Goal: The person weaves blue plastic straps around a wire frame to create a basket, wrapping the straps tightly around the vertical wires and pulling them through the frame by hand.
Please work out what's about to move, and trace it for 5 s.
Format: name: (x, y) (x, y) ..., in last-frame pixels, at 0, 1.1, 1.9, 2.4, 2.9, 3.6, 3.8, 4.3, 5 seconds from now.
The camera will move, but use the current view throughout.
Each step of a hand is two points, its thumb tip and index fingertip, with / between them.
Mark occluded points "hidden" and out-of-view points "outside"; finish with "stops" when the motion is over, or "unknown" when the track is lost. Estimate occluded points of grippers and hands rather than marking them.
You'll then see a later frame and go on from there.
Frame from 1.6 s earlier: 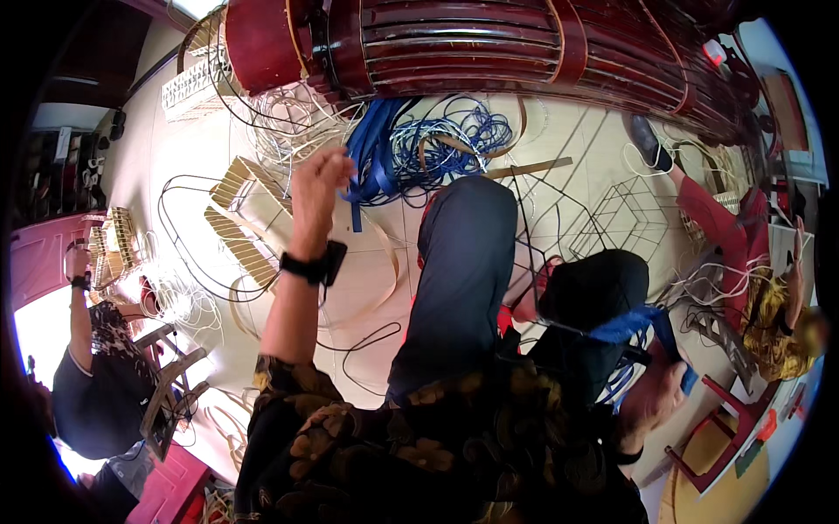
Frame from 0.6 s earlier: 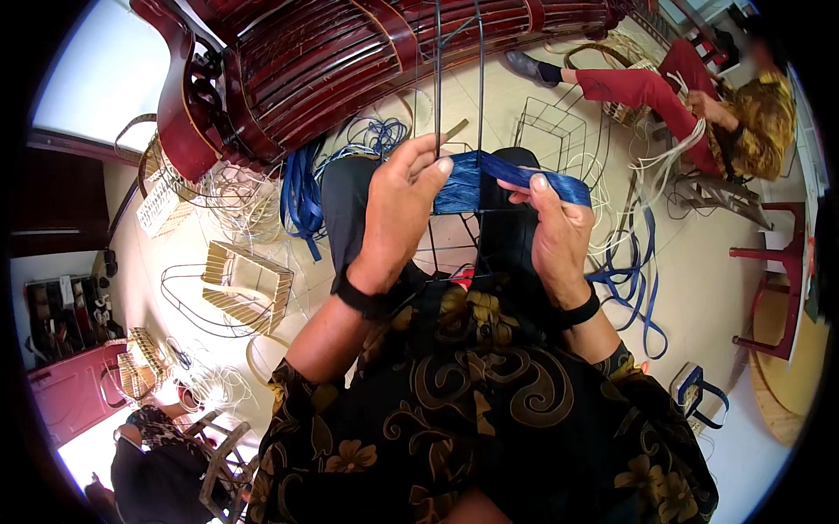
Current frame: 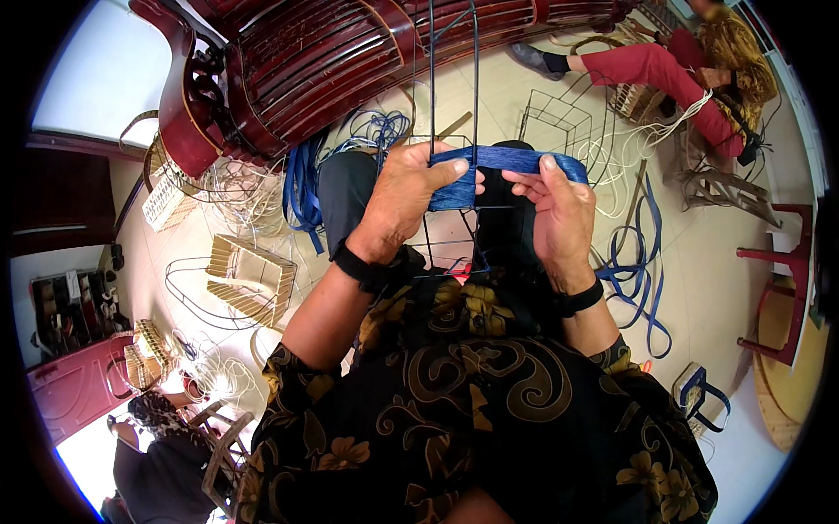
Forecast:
black wire basket frame: (452, 196) (421, 188) (443, 186) (437, 186) (438, 179) (438, 174) (437, 171) (439, 176) (434, 171)
long blue plastic strap: (511, 160) (458, 120) (452, 115) (470, 118) (476, 118) (483, 111) (477, 113) (454, 118) (389, 136)
left hand: (463, 160)/(470, 159) (445, 144)/(439, 128) (441, 131)/(444, 126) (428, 144)/(452, 121) (443, 137)/(450, 155) (439, 127)/(448, 130) (432, 125)/(441, 130) (396, 119)/(401, 144) (282, 161)/(298, 192)
right hand: (546, 159)/(523, 161) (417, 151)/(427, 153) (455, 140)/(457, 135) (460, 134)/(463, 149) (468, 137)/(471, 156) (460, 137)/(460, 140) (459, 139)/(459, 140) (458, 144)/(461, 145) (447, 155)/(462, 170)

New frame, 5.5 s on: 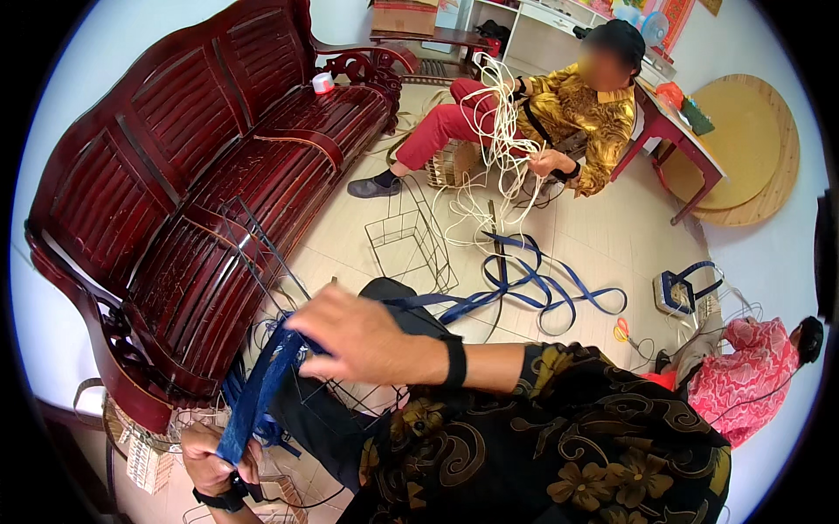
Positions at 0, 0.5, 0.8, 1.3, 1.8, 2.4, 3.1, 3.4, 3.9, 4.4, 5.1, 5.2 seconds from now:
black wire basket frame: (321, 347) (330, 364) (329, 365) (331, 346) (331, 346) (328, 366) (331, 352) (330, 351) (330, 355) (334, 354) (332, 357) (329, 359)
long blue plastic strap: (266, 380) (269, 411) (267, 413) (320, 458) (280, 398) (274, 396) (263, 376) (258, 381) (246, 383) (292, 339) (232, 386) (233, 381)
left hand: (226, 463)/(239, 467) (254, 486)/(265, 485) (263, 482)/(264, 475) (281, 486)/(282, 471) (247, 482)/(262, 479) (228, 477)/(252, 474) (187, 445)/(208, 452) (196, 449)/(210, 455) (151, 436)/(173, 435) (275, 311)/(274, 285) (116, 457)/(120, 465) (127, 438)/(125, 437)
right hand: (306, 361)/(306, 337) (288, 353)/(273, 331) (284, 387)/(283, 374) (390, 453)/(356, 430) (351, 381)/(348, 368) (322, 342)/(322, 333) (304, 338)/(309, 321) (297, 337)/(298, 335) (301, 330)/(303, 327) (302, 330)/(304, 328) (298, 339)/(303, 340) (299, 336)/(304, 338)

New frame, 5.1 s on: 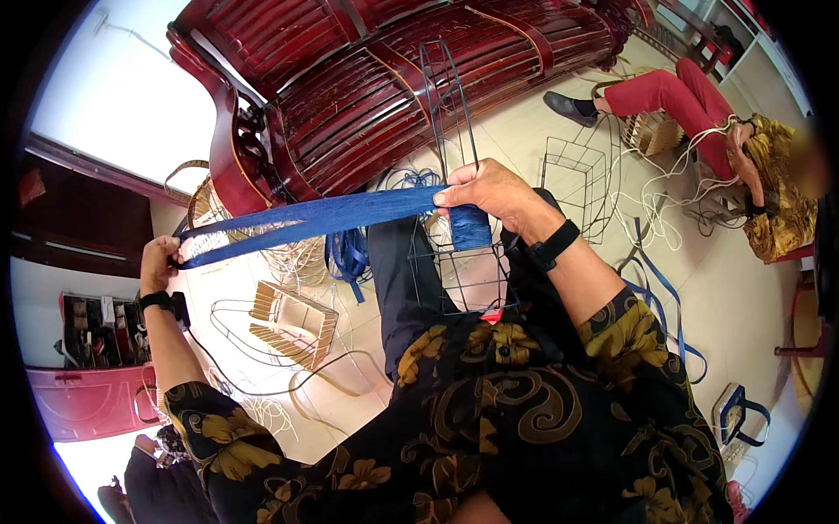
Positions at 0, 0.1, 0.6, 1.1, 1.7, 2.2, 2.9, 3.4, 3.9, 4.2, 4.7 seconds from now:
long blue plastic strap: (341, 212) (345, 209) (430, 195) (418, 187) (397, 189) (422, 194) (376, 189) (376, 188) (427, 197) (428, 196) (382, 179)
left hand: (179, 237)/(179, 244) (202, 223)/(201, 221) (419, 200)/(421, 188) (370, 183)/(346, 191) (264, 193)/(252, 171) (401, 199)/(399, 191) (210, 205)/(205, 219) (243, 231)/(237, 209) (407, 205)/(402, 201) (413, 195)/(405, 202) (186, 192)/(188, 199)
right hand: (438, 199)/(441, 203) (440, 197)/(443, 201) (453, 194)/(455, 198) (452, 192)/(455, 195) (452, 191)/(456, 198) (452, 191)/(459, 198) (454, 191)/(458, 197) (453, 190)/(457, 196) (457, 189)/(460, 194) (456, 192)/(460, 196) (459, 200)/(459, 201)

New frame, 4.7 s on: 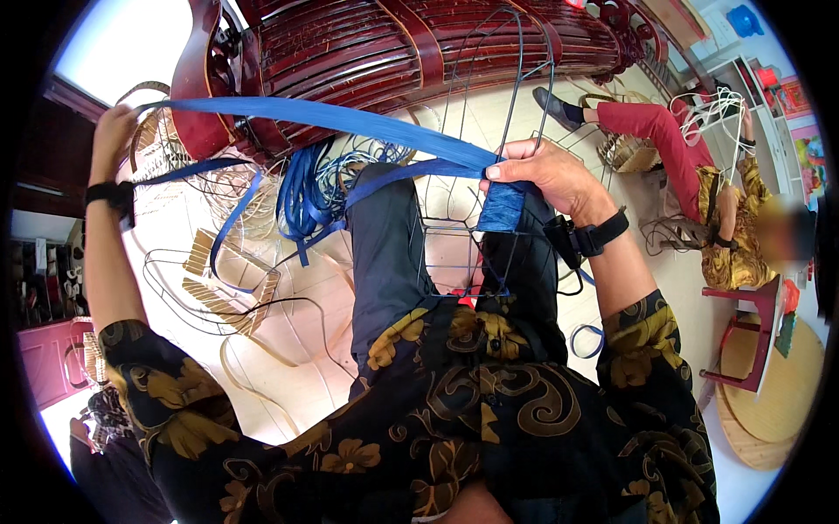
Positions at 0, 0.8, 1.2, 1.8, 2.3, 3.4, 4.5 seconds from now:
long blue plastic strap: (387, 128) (456, 156) (377, 148) (462, 157) (414, 127) (442, 157) (370, 134)
left hand: (133, 113)/(134, 121) (443, 146)/(435, 139) (82, 183)/(84, 183) (449, 156)/(430, 148) (226, 92)/(219, 100) (425, 167)/(412, 157) (144, 156)/(139, 154)

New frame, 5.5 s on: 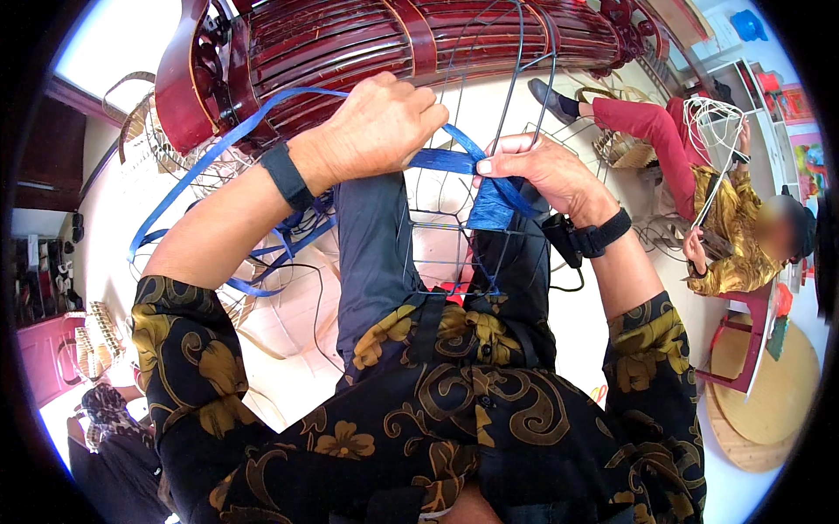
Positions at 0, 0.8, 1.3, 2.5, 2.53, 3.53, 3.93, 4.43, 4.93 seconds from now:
black wire basket frame: (477, 210) (477, 208) (480, 207) (483, 205) (482, 205) (487, 206) stops
long blue plastic strap: (446, 155) (414, 99) (452, 152) (460, 145) (460, 143) (438, 153) (459, 149) (455, 149) (452, 149)
left hand: (419, 127)/(426, 119) (203, 20)/(202, 22) (450, 130)/(463, 98) (446, 161)/(450, 139) (447, 159)/(450, 138) (455, 183)/(451, 199) (446, 131)/(463, 137) (422, 130)/(444, 131) (408, 128)/(432, 134)
right hand: (482, 168)/(480, 174) (482, 168)/(477, 172) (486, 166)/(480, 167) (487, 163)/(490, 172) (486, 163)/(490, 172) (486, 160)/(482, 168) (485, 161)/(479, 163) (500, 171)/(484, 157) (513, 166)/(507, 172)

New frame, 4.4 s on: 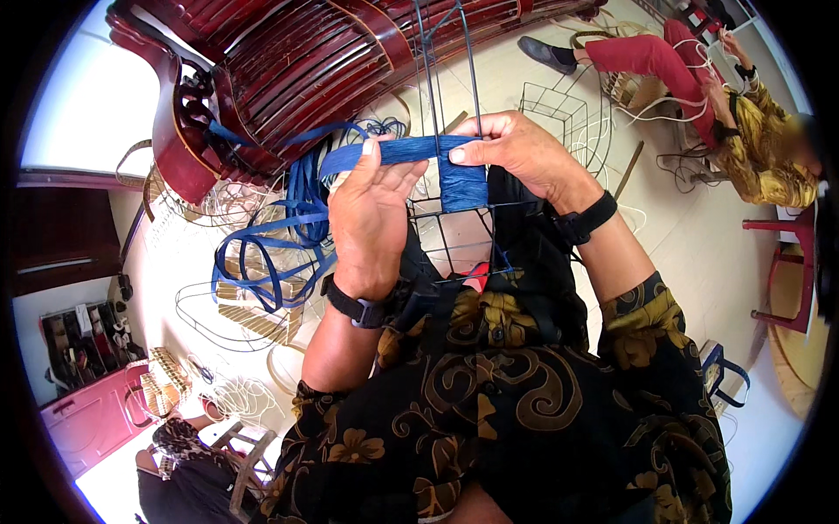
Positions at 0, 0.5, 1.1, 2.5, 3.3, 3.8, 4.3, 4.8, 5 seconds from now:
black wire basket frame: (459, 194) (456, 192) (453, 193) (473, 190) (457, 176) (455, 178) (459, 179) (464, 178) (470, 186)
long blue plastic strap: (404, 149) (402, 149) (399, 151) (440, 147) (439, 122) (407, 121) (406, 100) (421, 107) (424, 120)
left hand: (364, 144)/(390, 135) (355, 144)/(382, 140) (357, 142)/(378, 146) (431, 154)/(415, 111) (441, 119)/(458, 118) (444, 117)/(455, 100) (451, 118)/(465, 111) (451, 118)/(466, 110) (461, 123)/(477, 113)
right hand: (453, 157)/(441, 145) (467, 148)/(467, 155) (459, 161)/(470, 175) (485, 141)/(481, 115) (490, 102)/(480, 77) (453, 79)/(446, 65) (491, 64)/(473, 33) (491, 53)/(454, 58) (493, 55)/(447, 66)

